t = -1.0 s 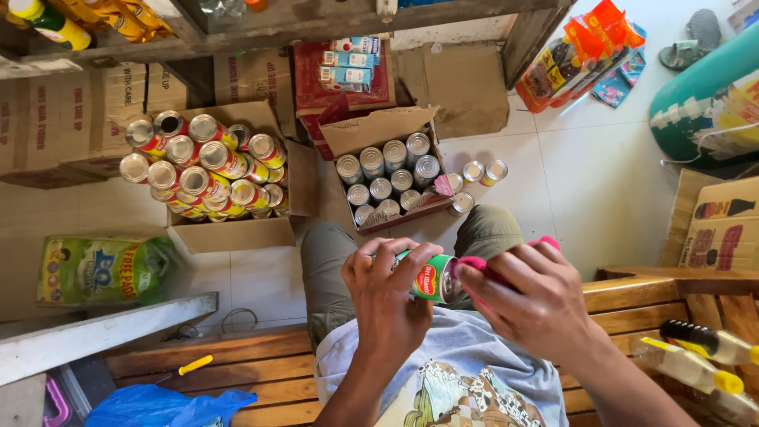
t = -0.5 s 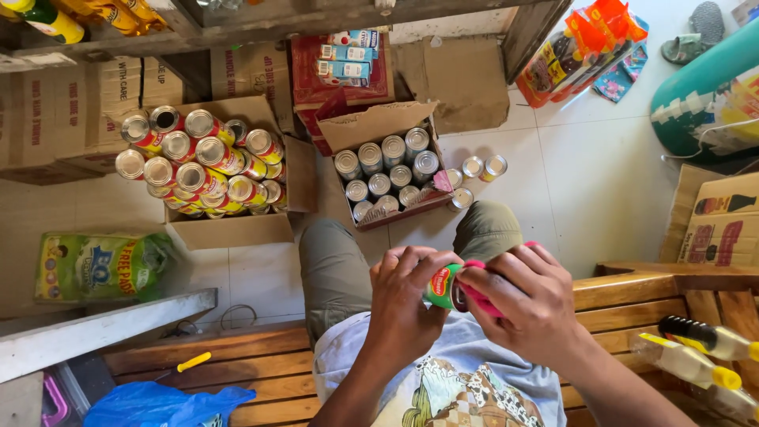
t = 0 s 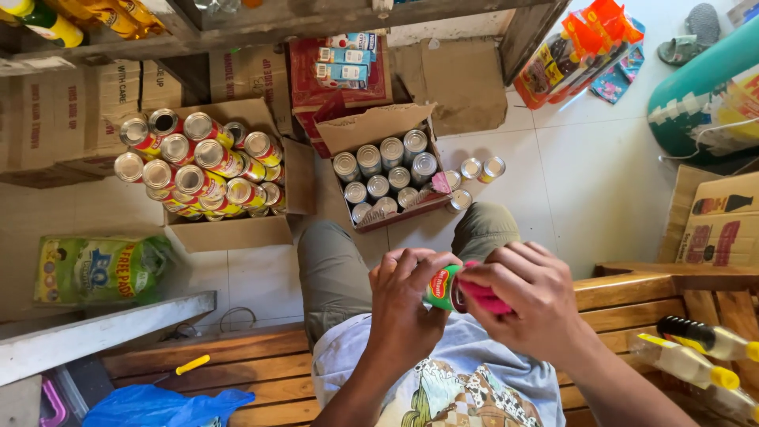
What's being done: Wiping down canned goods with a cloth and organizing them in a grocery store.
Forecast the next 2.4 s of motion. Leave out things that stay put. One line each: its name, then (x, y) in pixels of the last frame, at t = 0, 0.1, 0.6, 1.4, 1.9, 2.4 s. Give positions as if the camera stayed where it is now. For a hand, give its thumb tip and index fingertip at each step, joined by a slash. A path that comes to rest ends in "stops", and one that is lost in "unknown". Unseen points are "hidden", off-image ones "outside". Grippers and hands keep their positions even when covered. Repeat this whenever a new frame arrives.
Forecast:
pink cloth: (489, 292) (488, 288) (488, 289) (487, 301) (492, 304) (538, 281)
right hand: (464, 290)/(466, 280) (469, 287)/(471, 272) (469, 287)/(472, 271) (471, 311)/(465, 294) (474, 301)/(470, 294) (522, 261)/(522, 254)

